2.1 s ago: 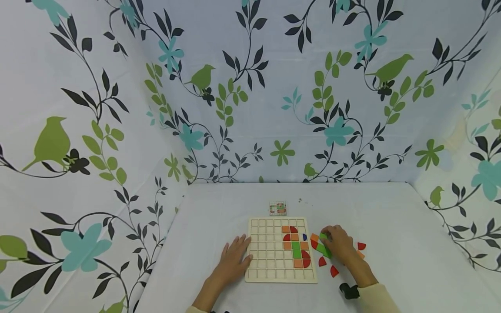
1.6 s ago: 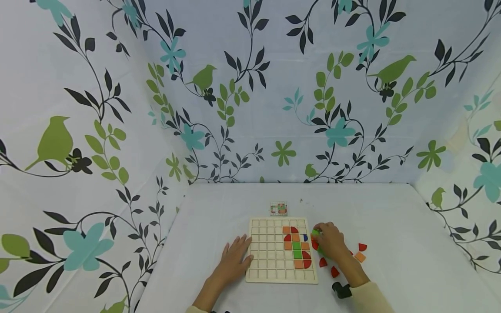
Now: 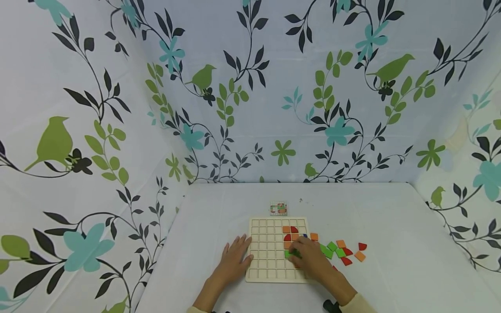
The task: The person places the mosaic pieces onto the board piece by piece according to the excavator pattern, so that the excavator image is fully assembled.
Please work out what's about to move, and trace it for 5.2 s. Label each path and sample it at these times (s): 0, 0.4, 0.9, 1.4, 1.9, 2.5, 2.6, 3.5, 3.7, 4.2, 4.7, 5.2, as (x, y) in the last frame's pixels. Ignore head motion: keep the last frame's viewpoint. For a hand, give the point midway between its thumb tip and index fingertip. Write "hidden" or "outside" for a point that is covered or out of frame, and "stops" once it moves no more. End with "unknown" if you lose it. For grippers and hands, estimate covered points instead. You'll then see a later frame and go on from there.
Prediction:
green square tile: (332, 247) (333, 247) (334, 247) (337, 246) (332, 244) (302, 252) (296, 258) (290, 265) stops
right hand: (285, 255) (313, 245) (327, 246) (332, 246) (327, 243) (298, 252) (291, 258) (284, 266) (282, 265) (293, 257) (342, 239) (354, 242)

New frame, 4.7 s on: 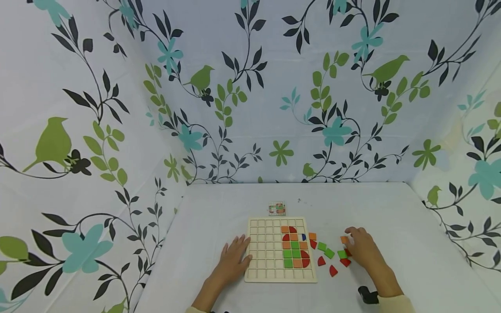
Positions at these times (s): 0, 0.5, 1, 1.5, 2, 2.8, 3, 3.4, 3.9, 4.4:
red quarter-circle tile: (360, 244) (360, 244) (355, 240) (354, 238) (345, 227) (288, 223) (281, 227) (277, 230) stops
right hand: (340, 238) (352, 241) (347, 240) (350, 239) (340, 228) (283, 222) (276, 226) (273, 232) (272, 232) (302, 228)

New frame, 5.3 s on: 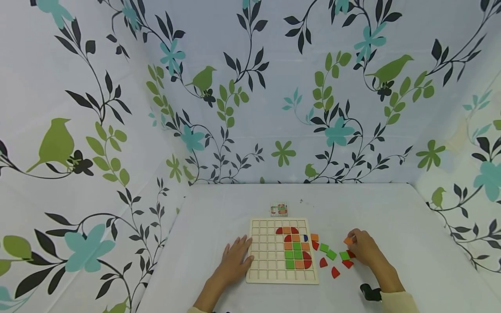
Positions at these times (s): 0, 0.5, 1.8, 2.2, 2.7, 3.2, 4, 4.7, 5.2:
orange square tile: (348, 241) (346, 240) (305, 229) (285, 233) (280, 237) stops
right hand: (344, 241) (342, 240) (299, 229) (279, 231) (275, 237) (273, 239) (309, 239) (317, 247) (319, 242)

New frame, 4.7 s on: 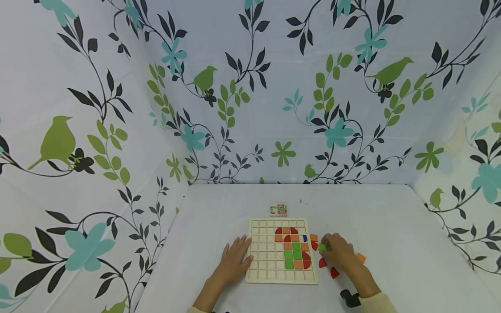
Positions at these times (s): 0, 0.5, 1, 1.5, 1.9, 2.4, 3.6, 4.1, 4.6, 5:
green square tile: (323, 247) (325, 241) (313, 232) (285, 238) (279, 247) stops
right hand: (317, 248) (319, 242) (305, 231) (279, 239) (273, 248) (274, 247) (355, 248) (347, 255) (340, 260) (328, 272)

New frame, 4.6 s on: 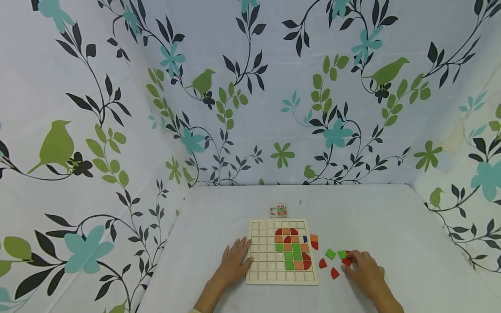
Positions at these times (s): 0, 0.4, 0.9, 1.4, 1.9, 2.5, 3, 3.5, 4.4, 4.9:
red quarter-circle tile: (334, 273) (332, 273) (330, 273) (328, 269) (313, 252) (281, 252) (279, 255) stops
right hand: (340, 261) (328, 273) (323, 273) (322, 270) (307, 252) (276, 252) (274, 256) (273, 258) (304, 252) (314, 261)

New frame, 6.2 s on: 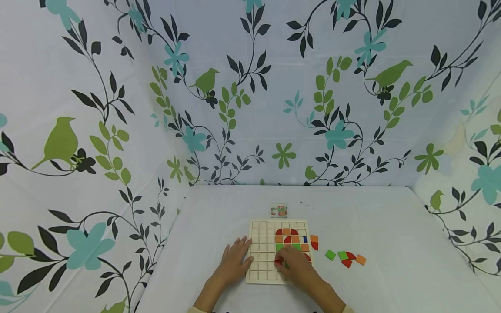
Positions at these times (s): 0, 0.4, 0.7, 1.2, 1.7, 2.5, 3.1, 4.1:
orange square tile: (314, 238) (314, 238) (314, 238) (314, 238) (314, 238) (314, 237) (315, 234) (271, 239)
right hand: (272, 263) (272, 268) (273, 267) (275, 266) (284, 256) (310, 235) (310, 233) (264, 241)

